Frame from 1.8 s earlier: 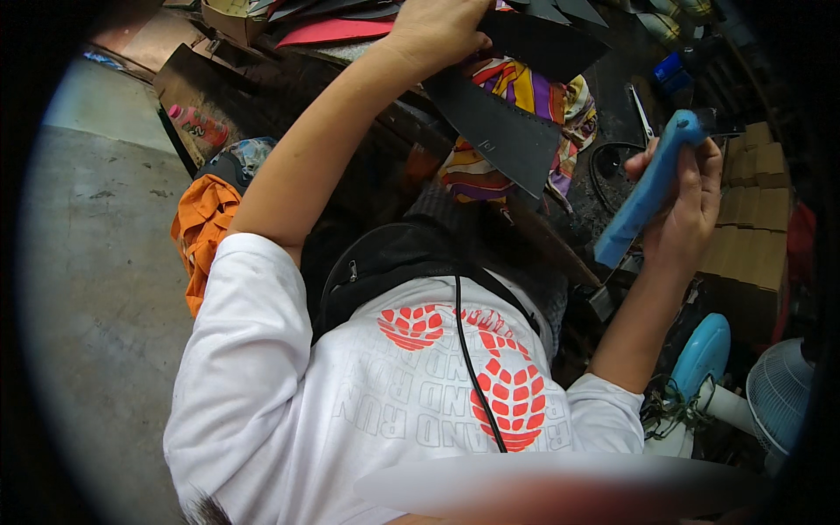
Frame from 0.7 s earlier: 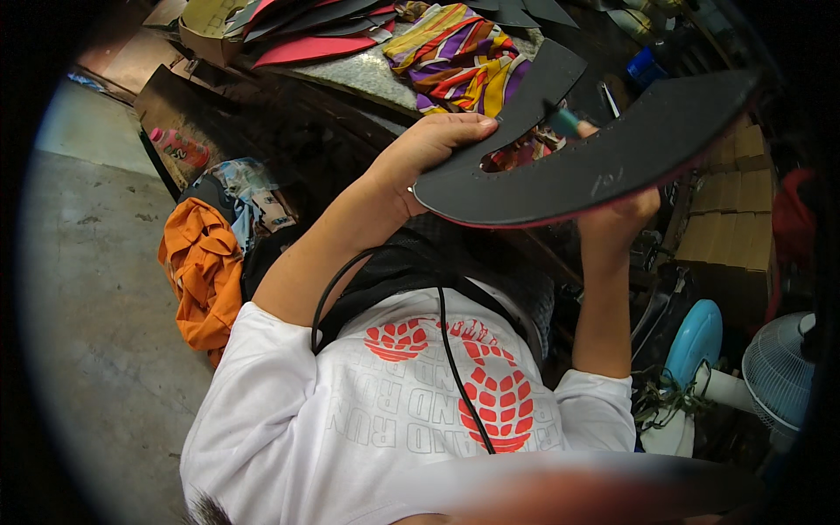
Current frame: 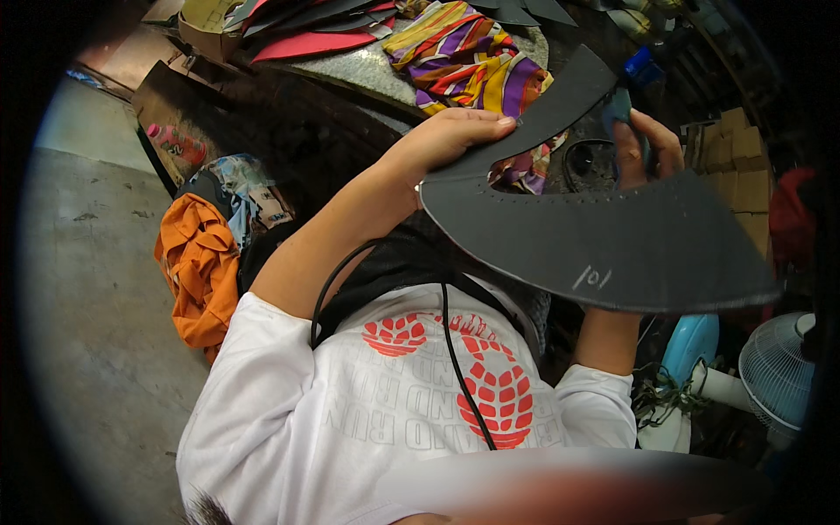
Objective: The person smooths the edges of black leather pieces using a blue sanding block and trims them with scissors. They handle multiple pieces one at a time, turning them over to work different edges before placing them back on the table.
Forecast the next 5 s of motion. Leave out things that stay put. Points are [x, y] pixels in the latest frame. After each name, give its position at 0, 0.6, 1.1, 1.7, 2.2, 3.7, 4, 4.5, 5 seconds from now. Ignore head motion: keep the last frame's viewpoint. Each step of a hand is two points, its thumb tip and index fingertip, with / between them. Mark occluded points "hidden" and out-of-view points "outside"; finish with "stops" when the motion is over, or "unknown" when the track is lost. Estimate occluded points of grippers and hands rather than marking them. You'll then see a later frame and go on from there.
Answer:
black leather shoe upper with red lining: [564, 236] [570, 239] [581, 228] [553, 225] [545, 199] [534, 164] [530, 155] [525, 163] [528, 176]
blue sanding block: [617, 112] [554, 152] [555, 155] [546, 158] [553, 140] [624, 154] [634, 147] [617, 135] [512, 122]
left hand: [512, 121]/[527, 143] [530, 99]/[544, 113] [535, 97]/[543, 107] [540, 61]/[551, 66] [518, 33]/[537, 50] [479, 118]/[452, 62] [465, 109]/[436, 66] [444, 98]/[448, 82] [456, 98]/[462, 86]
right hand: [611, 124]/[626, 110] [548, 166]/[567, 149] [553, 179]/[557, 155] [543, 181]/[549, 148] [552, 147]/[551, 132] [644, 154]/[639, 140] [643, 157]/[640, 144] [613, 157]/[622, 130] [517, 155]/[521, 121]

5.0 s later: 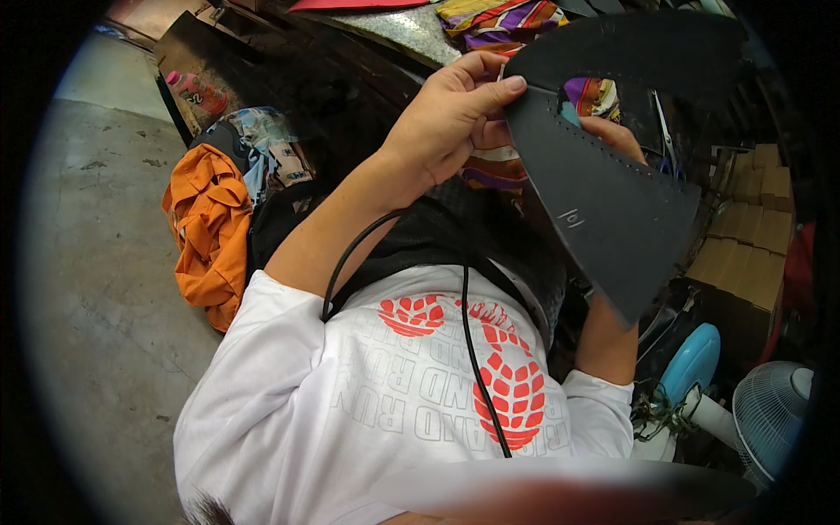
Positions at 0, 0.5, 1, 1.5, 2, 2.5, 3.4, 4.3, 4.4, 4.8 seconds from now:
black leather shoe upper with red lining: [577, 173] [530, 81] [522, 150] [522, 149] [532, 152] [523, 145] [520, 154] [522, 148] [525, 142] [515, 146]
blue sanding block: [570, 114] [587, 128] [582, 119] [591, 155] [584, 149] [582, 179] [601, 203] [590, 246] [605, 233] [583, 133]
left hand: [516, 78]/[521, 66] [525, 52]/[530, 48] [543, 45]/[551, 47] [546, 29]/[558, 29] [545, 12]/[557, 11] [535, 7]/[548, 5] [523, 9]/[535, 8] [526, 11]/[534, 8] [523, 12]/[535, 8] [535, 31]/[548, 33]
right hand: [569, 150]/[579, 115] [582, 135]/[589, 111] [580, 129]/[585, 106] [593, 137]/[584, 119] [592, 142]/[585, 121] [588, 180]/[586, 150] [614, 196]/[607, 170] [593, 260]/[596, 221] [611, 241]/[615, 201] [586, 134]/[584, 108]

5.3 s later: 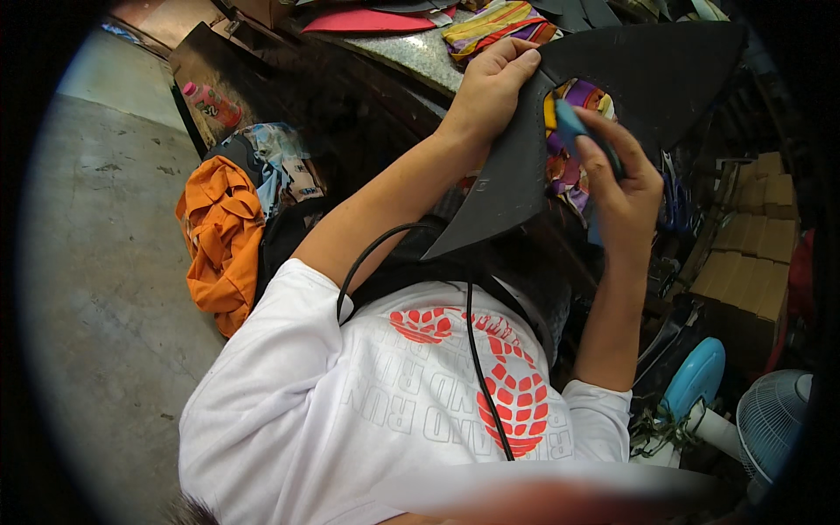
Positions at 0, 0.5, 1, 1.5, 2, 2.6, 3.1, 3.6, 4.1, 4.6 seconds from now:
black leather shoe upper with red lining: [518, 157] [461, 128] [482, 136] [522, 146] [531, 167] [538, 169] [515, 142] [484, 141] [514, 156] [492, 80]
blue sanding block: [577, 131] [593, 125] [592, 130] [573, 132] [592, 147] [584, 147] [653, 215] [637, 144] stops
blue-handled scissors: [672, 190] [672, 190] [672, 190] [672, 190] [672, 190] [672, 190] [672, 190] [672, 190] [675, 199] [570, 247]
left hand: [535, 53]/[548, 60] [547, 74]/[552, 90] [551, 72]/[554, 86] [544, 67]/[555, 79] [542, 61]/[549, 70] [537, 51]/[539, 57] [501, 24]/[501, 30] [463, 49]/[463, 59] [458, 71]/[469, 61] [505, 121]/[525, 124]
right hand: [578, 143]/[578, 118] [589, 120]/[592, 98] [581, 132]/[589, 107] [576, 143]/[578, 118] [583, 138]/[582, 117] [571, 143]/[572, 117] [672, 220]/[662, 176] [681, 141]/[683, 119] [673, 216]/[680, 214] [569, 293]/[549, 268]

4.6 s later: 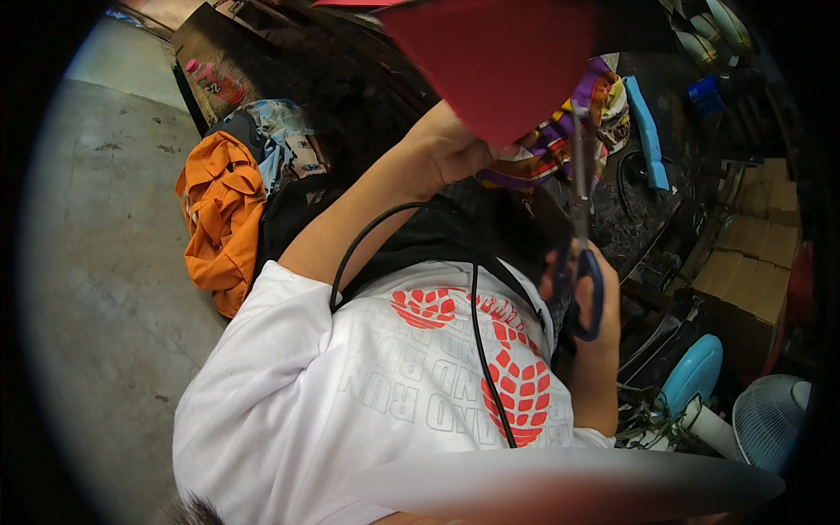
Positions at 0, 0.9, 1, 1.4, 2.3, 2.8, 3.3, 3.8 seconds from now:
black leather shoe upper with red lining: [505, 59] [441, 82] [441, 82] [441, 86] [434, 91] [430, 87] [431, 86] [487, 85]
blue-handled scissors: [580, 230] [569, 226] [568, 226] [550, 215] [555, 225] [544, 217] [553, 217] [703, 180]
left hand: [518, 100]/[537, 105] [494, 99]/[519, 111] [491, 99]/[517, 109] [497, 103]/[525, 110] [497, 106]/[509, 112] [498, 103]/[520, 114] [505, 108]/[525, 120] [481, 58]/[499, 61]
right hand: [577, 277]/[556, 252] [554, 259]/[550, 252] [548, 262]/[549, 251] [520, 259]/[538, 241] [532, 265]/[544, 253] [514, 259]/[534, 249] [527, 254]/[540, 246] [688, 191]/[696, 198]

